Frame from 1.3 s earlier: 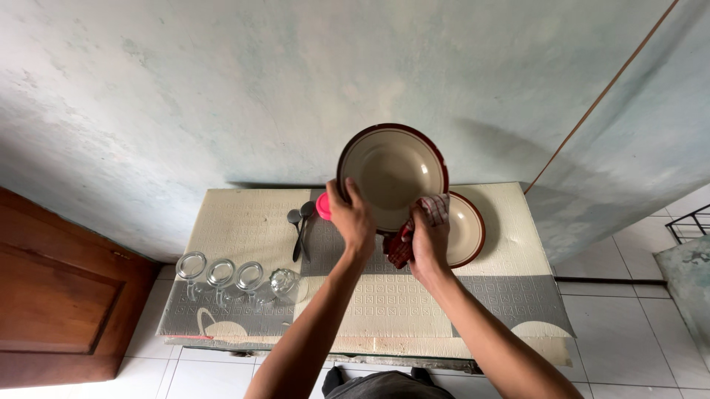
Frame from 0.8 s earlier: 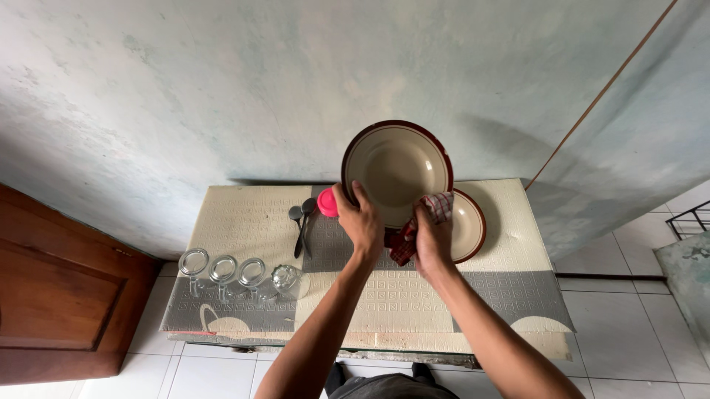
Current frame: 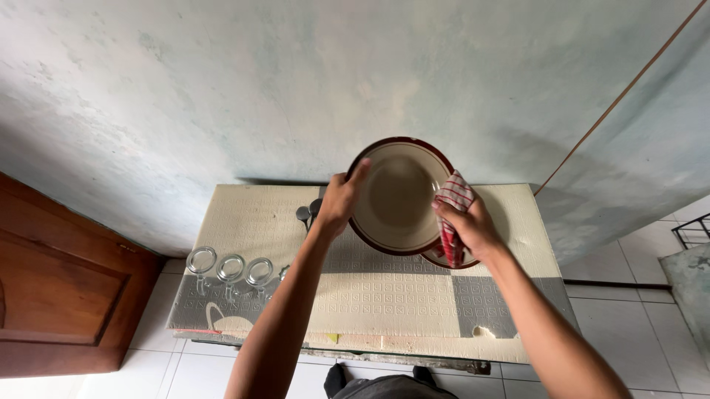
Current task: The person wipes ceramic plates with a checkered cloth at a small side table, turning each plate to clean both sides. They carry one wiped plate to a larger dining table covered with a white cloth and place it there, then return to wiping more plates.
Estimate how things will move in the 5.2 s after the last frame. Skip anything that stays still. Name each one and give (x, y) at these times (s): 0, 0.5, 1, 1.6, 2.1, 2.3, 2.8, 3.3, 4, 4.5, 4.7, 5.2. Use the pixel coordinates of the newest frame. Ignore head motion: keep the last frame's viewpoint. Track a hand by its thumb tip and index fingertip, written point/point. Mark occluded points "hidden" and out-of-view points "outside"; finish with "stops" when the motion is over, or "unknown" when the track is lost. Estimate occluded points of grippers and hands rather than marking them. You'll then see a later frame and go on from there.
cream ceramic plate with brown rim: (401, 196) (401, 192) (397, 187) (408, 175) (402, 191) (407, 171) (403, 178) (405, 173) (394, 180) (400, 187) (399, 179) (401, 180)
red and white checkered cloth: (453, 213) (456, 205) (447, 212) (435, 220) (455, 207) (433, 220) (429, 224) (434, 216) (432, 220) (449, 211) (430, 223) (432, 222)
left hand: (365, 163)/(360, 192) (356, 173)/(357, 198) (349, 183)/(357, 205) (374, 199)/(376, 196) (359, 167)/(362, 183) (363, 177)/(370, 173) (365, 191)/(363, 185) (373, 179)/(343, 179) (351, 178)/(359, 179) (358, 188)/(367, 181) (362, 192)/(366, 187) (359, 189)/(362, 215)
right hand: (435, 202)/(442, 200) (439, 193)/(443, 192) (432, 195)/(439, 206) (426, 201)/(429, 203) (438, 191)/(445, 192) (429, 197)/(433, 196) (424, 204)/(428, 205) (425, 197)/(432, 198) (423, 201)/(428, 199) (434, 196)/(440, 197) (423, 203)/(429, 201) (424, 206)/(428, 206)

